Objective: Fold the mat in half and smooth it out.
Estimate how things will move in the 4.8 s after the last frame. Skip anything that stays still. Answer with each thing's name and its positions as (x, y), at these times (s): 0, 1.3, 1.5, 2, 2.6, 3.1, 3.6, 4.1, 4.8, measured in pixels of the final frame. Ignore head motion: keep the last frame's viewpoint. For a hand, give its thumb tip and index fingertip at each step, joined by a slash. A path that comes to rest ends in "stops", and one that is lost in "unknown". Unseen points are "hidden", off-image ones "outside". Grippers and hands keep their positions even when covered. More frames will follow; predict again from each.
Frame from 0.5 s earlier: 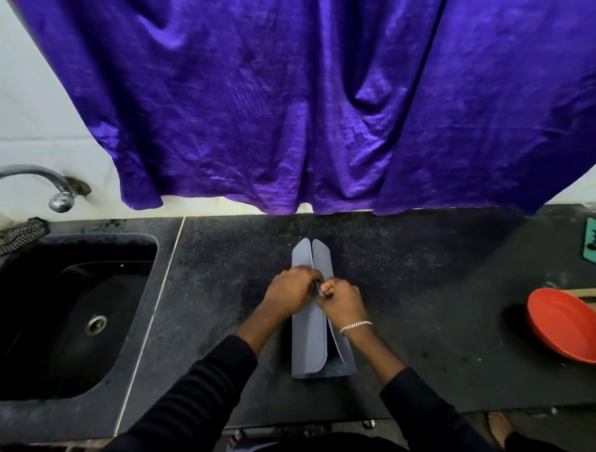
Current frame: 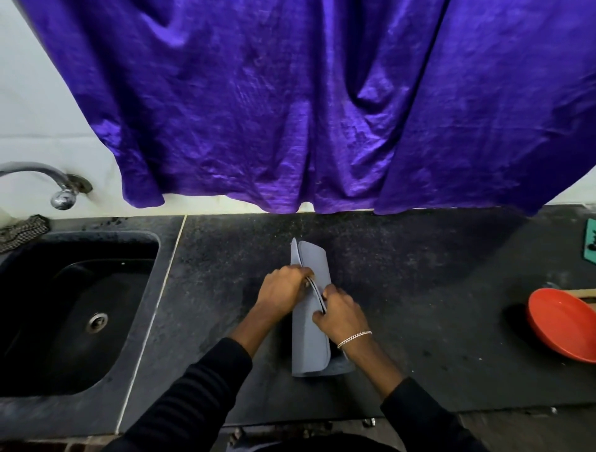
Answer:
gray textured silicone mat: (317, 312) (300, 296) (288, 297) (230, 281) (208, 285) (207, 289) (205, 285) (206, 284) (203, 289)
left hand: (305, 284)/(309, 279) (280, 275)/(286, 269) (265, 272)/(270, 266) (208, 261)/(213, 257) (188, 268)/(193, 264) (188, 279)/(193, 276) (188, 286)/(186, 283) (187, 308)/(188, 307) (186, 323)/(186, 319)
right hand: (314, 311)/(323, 297) (315, 305)/(317, 303) (306, 296)/(307, 292) (257, 268)/(254, 266) (240, 273)/(234, 274) (235, 276)/(232, 274) (236, 261)/(224, 260) (221, 247)/(211, 245) (208, 242)/(199, 240)

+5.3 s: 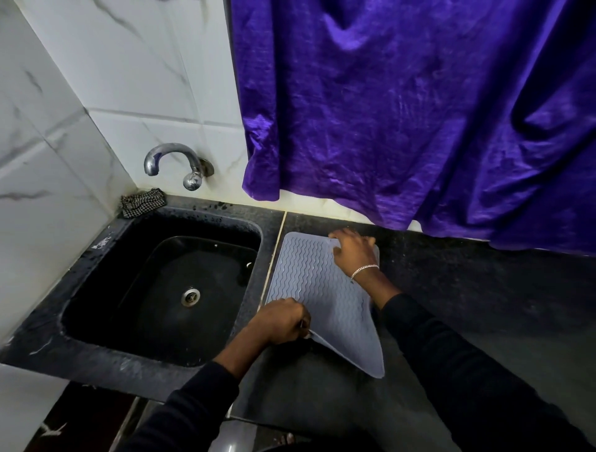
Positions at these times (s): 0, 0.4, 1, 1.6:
left hand: (308, 332)/(305, 330) (302, 343)/(300, 337) (297, 364)/(294, 359) (295, 373)/(291, 368)
right hand: (338, 249)/(332, 236) (313, 336)/(322, 338) (332, 377)/(329, 369) (332, 386)/(327, 380)

